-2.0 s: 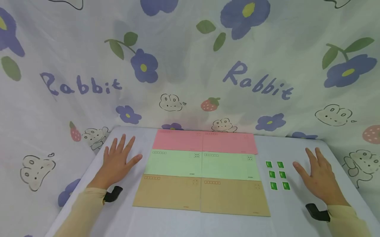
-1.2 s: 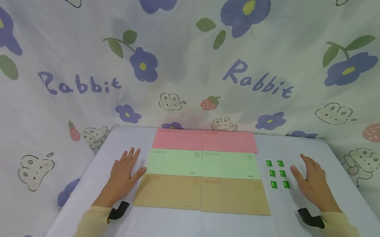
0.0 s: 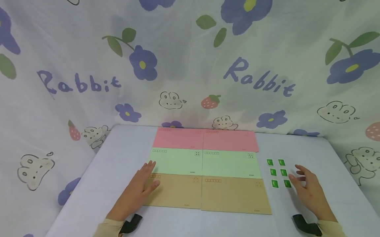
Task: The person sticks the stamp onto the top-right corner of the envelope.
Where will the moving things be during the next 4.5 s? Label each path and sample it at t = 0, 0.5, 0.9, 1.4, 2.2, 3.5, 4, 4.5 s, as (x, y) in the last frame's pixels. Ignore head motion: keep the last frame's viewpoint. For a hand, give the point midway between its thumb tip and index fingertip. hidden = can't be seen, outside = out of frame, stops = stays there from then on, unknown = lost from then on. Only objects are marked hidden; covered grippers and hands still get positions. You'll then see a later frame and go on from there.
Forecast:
left hand: (150, 173) (155, 178) (158, 184) (158, 187) stops
right hand: (289, 171) (287, 175) (285, 178) (287, 182) stops

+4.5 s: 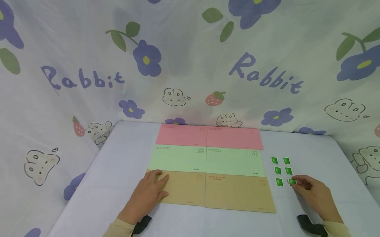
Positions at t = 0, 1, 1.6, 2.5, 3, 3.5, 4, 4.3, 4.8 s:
green postage stamp: (293, 182) (292, 180) (285, 175) (268, 171) (259, 169) (250, 168) (243, 168) (238, 166) (231, 166)
right hand: (290, 183) (293, 178) (285, 174) (266, 168) (255, 166) (247, 167) (240, 166) (235, 165) (227, 164)

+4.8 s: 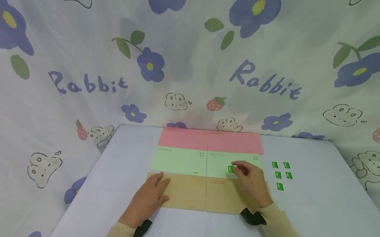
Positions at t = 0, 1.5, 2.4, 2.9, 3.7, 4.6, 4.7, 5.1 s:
green postage stamp: (232, 169) (208, 175) (202, 179) stops
right hand: (227, 168) (203, 174) (197, 177) (196, 179) stops

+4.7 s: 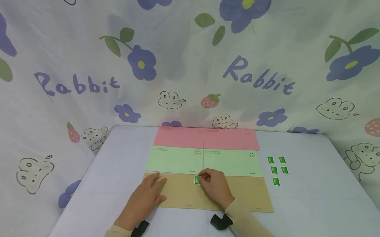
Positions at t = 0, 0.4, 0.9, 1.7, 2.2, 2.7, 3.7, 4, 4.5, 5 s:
right hand: (193, 179) (193, 179) (193, 179) (193, 179) (193, 178) (196, 175) (207, 170) (218, 168) (233, 167) (243, 166)

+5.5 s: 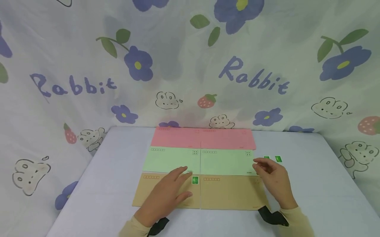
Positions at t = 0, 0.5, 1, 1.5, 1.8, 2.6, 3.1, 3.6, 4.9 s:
left hand: (185, 185) (195, 185) (205, 185) (214, 188) (217, 189) (217, 193) (217, 196) stops
right hand: (249, 164) (258, 162) (263, 161) (265, 164) (265, 166) (266, 171) (267, 177) (268, 179) (270, 180)

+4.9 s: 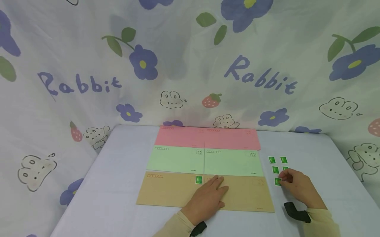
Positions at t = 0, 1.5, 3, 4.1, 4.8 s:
green postage stamp: (278, 182) (277, 178) (271, 176) (264, 179) (262, 180)
right hand: (275, 182) (274, 176) (268, 174) (262, 176) (259, 178)

